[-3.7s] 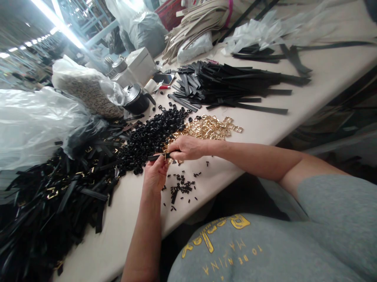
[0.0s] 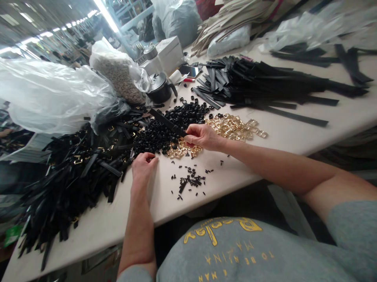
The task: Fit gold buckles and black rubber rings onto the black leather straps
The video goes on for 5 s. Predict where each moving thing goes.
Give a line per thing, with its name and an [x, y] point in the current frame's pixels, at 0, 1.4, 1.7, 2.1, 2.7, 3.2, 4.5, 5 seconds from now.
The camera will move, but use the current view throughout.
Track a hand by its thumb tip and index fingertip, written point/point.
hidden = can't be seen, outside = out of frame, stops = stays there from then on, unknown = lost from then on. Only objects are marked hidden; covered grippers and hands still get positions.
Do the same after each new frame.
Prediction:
black leather strap: [169, 124] [170, 132] [172, 133] [175, 134] [170, 133] [165, 140] hidden hidden
left hand: [155, 158]/[154, 158] [175, 141]/[172, 140] [176, 142]/[173, 141] [181, 145]/[178, 141] [183, 145]/[179, 142] [174, 140]/[173, 140] [123, 139]/[127, 136] [150, 135]/[144, 128]
right hand: [182, 139]/[188, 138] [181, 146]/[185, 146] [184, 147]/[186, 148] [187, 146]/[188, 146] [182, 143]/[183, 144] [185, 144]/[186, 145] [187, 133]/[188, 133] [193, 122]/[195, 123]

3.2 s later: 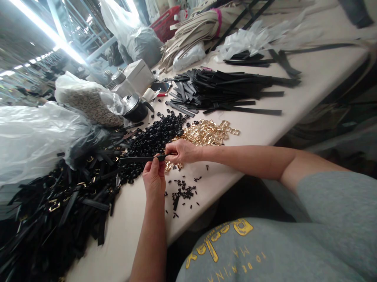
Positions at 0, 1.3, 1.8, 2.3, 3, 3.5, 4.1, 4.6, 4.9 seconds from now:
black leather strap: hidden hidden hidden hidden [162, 147] [168, 153] stops
black rubber ring: hidden hidden hidden hidden hidden hidden hidden [146, 164] [157, 160]
left hand: [156, 157]/[156, 157] [101, 169]/[106, 164] [130, 158]/[123, 153] [153, 159]/[141, 151] [149, 158]/[150, 150] [157, 157]/[153, 150] [164, 159]/[164, 152] [139, 160]/[146, 159] [157, 158]/[159, 162]
right hand: [168, 158]/[169, 159] [168, 146]/[169, 147] [171, 135]/[174, 135] [233, 108]/[238, 107] [170, 142]/[170, 146] [169, 157]/[167, 153] [169, 156]/[173, 156] [169, 151]/[173, 150] [168, 155]/[170, 151]

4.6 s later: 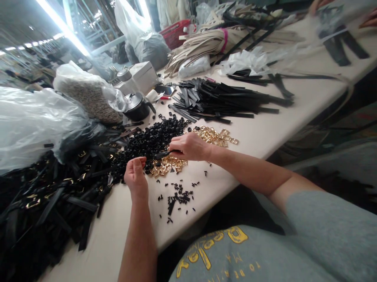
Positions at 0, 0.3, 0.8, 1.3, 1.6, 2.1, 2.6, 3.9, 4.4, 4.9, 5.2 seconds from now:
black leather strap: [170, 153] [169, 155] [168, 156] [168, 157] [168, 161] [170, 159] [172, 157] [177, 155] [179, 157] [181, 149] [182, 151]
black rubber ring: [144, 164] [156, 161] [158, 160] [161, 159] [160, 161] [158, 162] [158, 161] [162, 163] [164, 164] hidden hidden
left hand: [138, 159]/[145, 159] [156, 159]/[158, 163] [157, 160]/[158, 163] [161, 160]/[162, 165] [160, 160]/[163, 166] [159, 162]/[159, 165] [158, 161]/[159, 164] [160, 159]/[164, 164] [161, 160]/[164, 165] [142, 166]/[143, 167] [142, 169]/[142, 169]
right hand: [170, 153]/[173, 152] [168, 157]/[170, 153] [167, 158]/[166, 153] [172, 155]/[175, 155] [170, 158]/[166, 160] [169, 153]/[161, 150] [169, 162]/[164, 153] [167, 163]/[165, 158] [168, 162]/[170, 161] [169, 154]/[172, 155] [169, 156]/[173, 155]

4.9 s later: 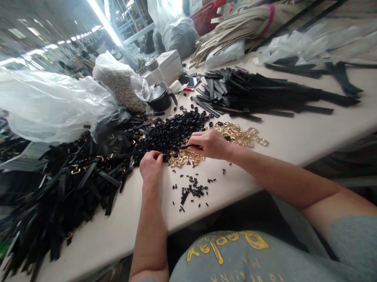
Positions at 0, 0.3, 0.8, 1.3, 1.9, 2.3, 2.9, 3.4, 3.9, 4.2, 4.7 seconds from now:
black leather strap: [201, 143] [202, 145] [198, 146] [198, 146] [200, 148] [197, 146] [199, 141] [197, 143] [195, 146] stops
gold buckle: hidden hidden hidden hidden hidden hidden hidden hidden hidden [165, 155] [173, 153]
left hand: [161, 155]/[161, 156] [160, 158]/[160, 158] [179, 151]/[176, 152] [179, 150]/[176, 151] [189, 155]/[185, 152] [180, 152]/[177, 152] [157, 161]/[155, 162] [174, 163]/[171, 161] [170, 158]/[170, 160] [166, 155]/[167, 153] [172, 154]/[170, 151]
right hand: [189, 146]/[191, 148] [188, 148]/[192, 148] [187, 149]/[191, 149] [186, 149]/[190, 149] [183, 153]/[179, 145] [186, 151]/[192, 149] [189, 145]/[192, 145] [189, 147]/[191, 148] [187, 149]/[191, 149] [189, 148]/[189, 149] [188, 150]/[184, 150]

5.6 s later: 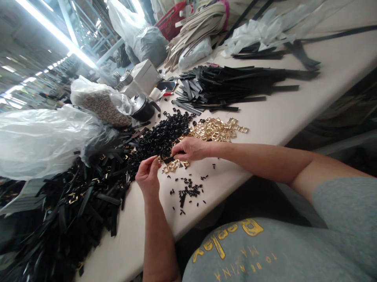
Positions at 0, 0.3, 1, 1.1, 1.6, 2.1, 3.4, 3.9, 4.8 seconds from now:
gold buckle: [159, 159] [163, 158] [162, 156] [163, 155] [166, 158] [170, 163] [162, 159] [171, 157] [171, 154]
left hand: [157, 160]/[155, 157] [161, 161]/[160, 158] [156, 157]/[160, 155] [158, 157]/[161, 153] [164, 159]/[161, 157] [168, 161]/[167, 159] [162, 159]/[159, 160] [171, 159]/[167, 160] [165, 159]/[165, 158]
right hand: [177, 157]/[174, 159] [176, 154]/[173, 155] [172, 157]/[171, 160] [172, 157]/[172, 159] [174, 162]/[178, 165] [175, 164]/[179, 167] [176, 156]/[181, 158] [178, 157]/[181, 161] [174, 154]/[177, 154]

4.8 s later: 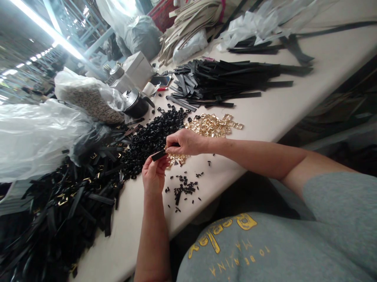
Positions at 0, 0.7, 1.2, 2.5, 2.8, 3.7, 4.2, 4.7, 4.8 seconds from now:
black leather strap: [166, 150] [171, 159] [165, 148] [148, 144] [150, 146] [152, 148] [154, 150] [156, 148] [154, 147]
gold buckle: [165, 151] [169, 162] [165, 155] [164, 149] [166, 151] hidden hidden hidden hidden
left hand: [158, 157]/[160, 156] [168, 162]/[166, 159] [166, 156]/[164, 156] [158, 155]/[159, 157] [139, 173]/[139, 174] [152, 158]/[154, 157] [156, 155]/[155, 155] [159, 155]/[157, 154] [160, 156]/[157, 155]
right hand: [168, 151]/[171, 152] [167, 158]/[176, 159] [165, 145]/[171, 145] [163, 151]/[171, 155] [164, 154]/[172, 156] [163, 156]/[170, 159] [164, 158]/[169, 161] [167, 154]/[173, 157] [166, 153]/[174, 156]

